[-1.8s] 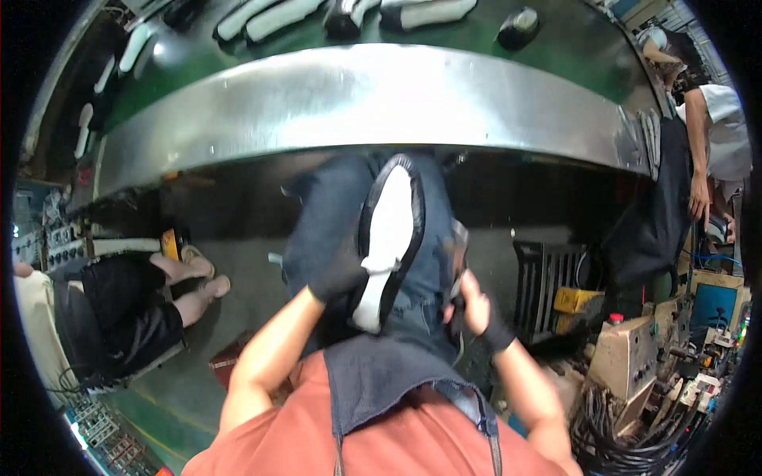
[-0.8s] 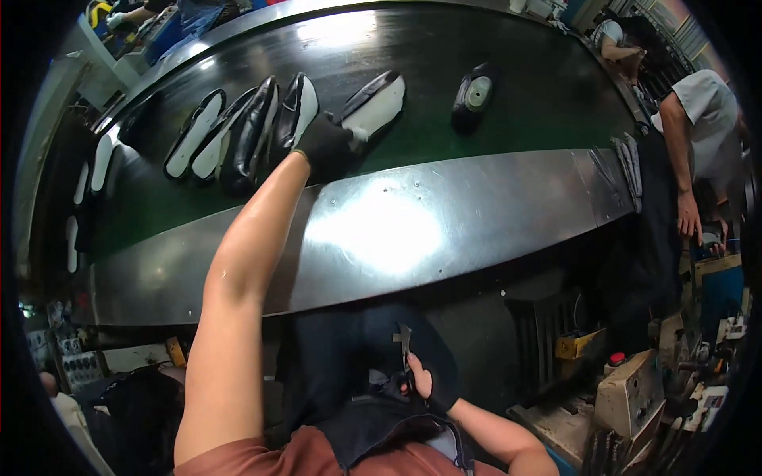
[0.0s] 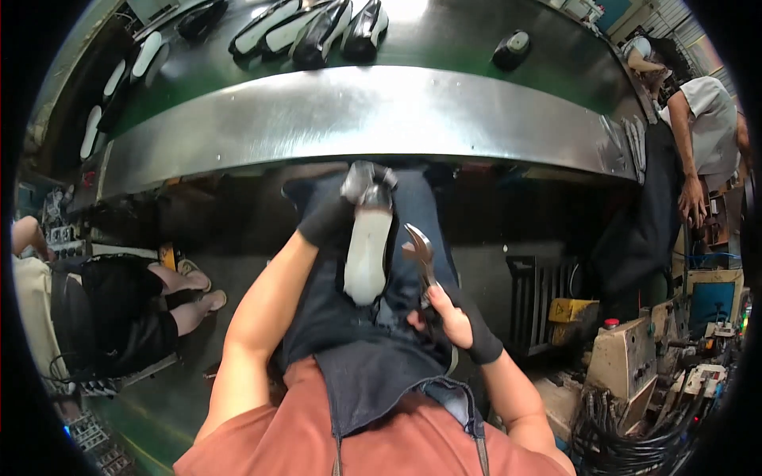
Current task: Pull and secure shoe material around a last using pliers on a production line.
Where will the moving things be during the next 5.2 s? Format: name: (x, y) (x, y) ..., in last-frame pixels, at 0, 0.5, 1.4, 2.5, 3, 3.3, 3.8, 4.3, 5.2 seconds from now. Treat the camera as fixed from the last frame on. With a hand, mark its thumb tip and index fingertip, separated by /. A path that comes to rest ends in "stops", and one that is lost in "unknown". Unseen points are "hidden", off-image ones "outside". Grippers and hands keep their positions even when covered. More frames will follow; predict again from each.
metal lasting pliers: (423, 271) (373, 255) (409, 221) (411, 251) (412, 265) (422, 263) (400, 329) (452, 271) (423, 272)
black shoe on last with white insole: (369, 242) (371, 247) (383, 246) (389, 239) (380, 250) (388, 238) (388, 239) (383, 246) (397, 221)
left hand: (371, 177)/(390, 182) (344, 177)/(394, 200) (376, 247)/(359, 216) (381, 224)/(379, 219) (368, 282)/(360, 254) (377, 274)/(366, 251) (388, 306)/(357, 257) (383, 236)/(360, 194) (385, 250)/(353, 223)
right hand: (431, 286)/(416, 308) (376, 278)/(376, 294) (416, 222)/(417, 239) (421, 249)/(428, 269) (418, 273)/(426, 282) (432, 275)/(438, 297) (405, 325)/(417, 308) (458, 291)/(456, 303) (434, 280)/(451, 287)

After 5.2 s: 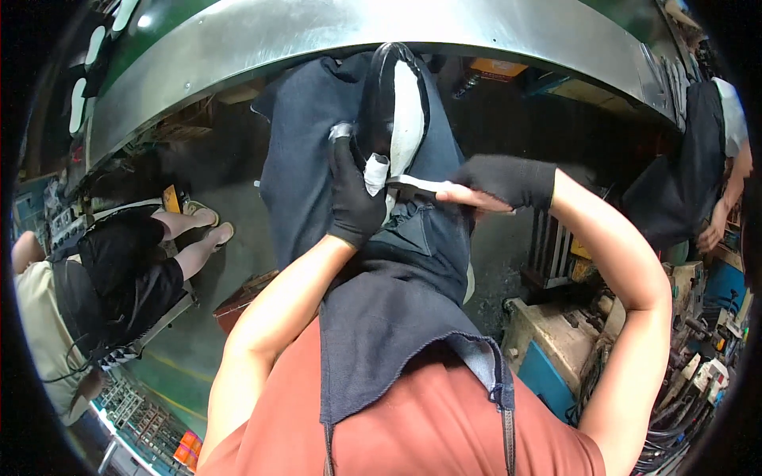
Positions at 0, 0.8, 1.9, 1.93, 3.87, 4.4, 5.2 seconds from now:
metal lasting pliers: (429, 188) (409, 152) (442, 137) (451, 140) (437, 172) (423, 188) (417, 233)
black shoe on last with white insole: (394, 125) (390, 145) (395, 158) (394, 155) outside outside hidden
black shoe on last with white insole: hidden hidden hidden hidden (264, 34) (364, 161) (356, 268)
left hand: (381, 161)/(342, 132) (356, 113)/(397, 122) (409, 191)/(389, 125) (407, 192)/(380, 121) (191, 89)/(183, 62) (349, 49)/(401, 89) (384, 331)/(363, 192)
right hand: (443, 199)/(464, 208) (421, 170)/(443, 176) (452, 162)/(455, 171) (464, 164)/(464, 181) (443, 174)/(432, 181) (441, 202)/(415, 221) (410, 326)/(404, 299)

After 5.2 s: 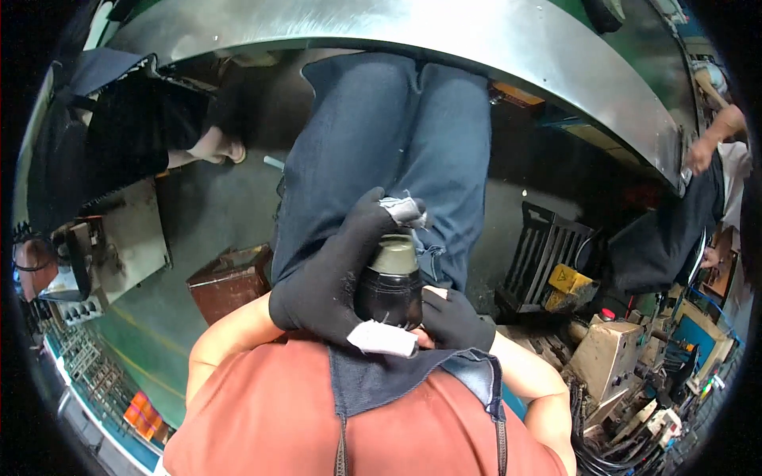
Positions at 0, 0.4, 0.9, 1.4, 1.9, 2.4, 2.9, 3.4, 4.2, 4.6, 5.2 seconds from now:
metal lasting pliers: (438, 252) (430, 274) (455, 167) (435, 186) (424, 165) (407, 221) (421, 218) (430, 243) (429, 220) (444, 220) (446, 195)
black shoe on last with white insole: (391, 283) (390, 217) (408, 179) (408, 177) (401, 173) (403, 162) (401, 170) (403, 170) (439, 167) (424, 149) (411, 157)
left hand: (404, 345)/(413, 210) (357, 172)/(397, 166) (409, 189)/(385, 143) (407, 166)/(401, 131) (401, 184)/(380, 134) (384, 196)/(386, 184) (383, 216)/(399, 204) (394, 240)/(374, 182) (408, 226)/(395, 174) (396, 176)/(393, 156) (377, 126)/(416, 138)
right hand: (406, 334)/(405, 309) (415, 296)/(426, 280) (465, 171)/(467, 192) (444, 196)/(456, 212) (433, 188)/(440, 192) (427, 237)/(437, 243) (433, 231)/(439, 237) (448, 257)/(463, 252) (442, 235)/(465, 237) (458, 232)/(467, 243) (459, 220)/(459, 229)

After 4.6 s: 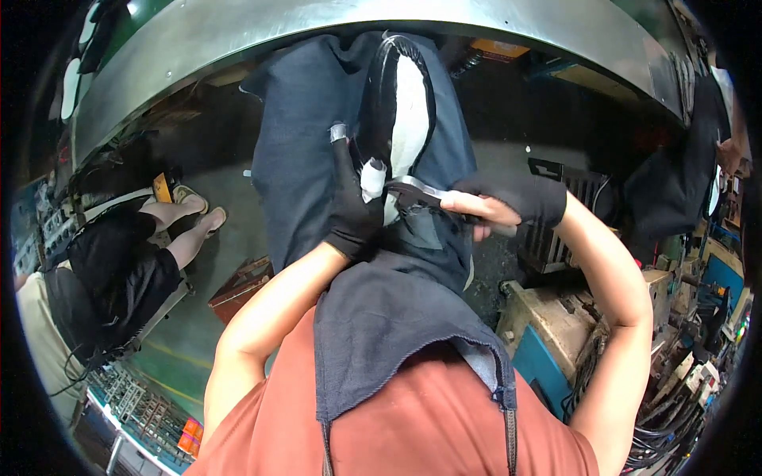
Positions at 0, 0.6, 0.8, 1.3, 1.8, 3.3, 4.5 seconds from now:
metal lasting pliers: (431, 194) (429, 166) (413, 163) (348, 303) (362, 193) (419, 145) (429, 143)
black shoe on last with white insole: (399, 121) (381, 132) (398, 135) (405, 136) (385, 136) outside outside
left hand: (374, 157)/(371, 136) (336, 111)/(383, 113) (358, 113)/(402, 122) (391, 138)/(396, 115) (388, 169)/(398, 142) outside outside
right hand: (448, 204)/(462, 214) (446, 191)/(452, 200) (429, 167)/(432, 192) (388, 291)/(408, 254) (436, 213)/(440, 194) (427, 144)/(412, 176) (439, 141)/(419, 183)

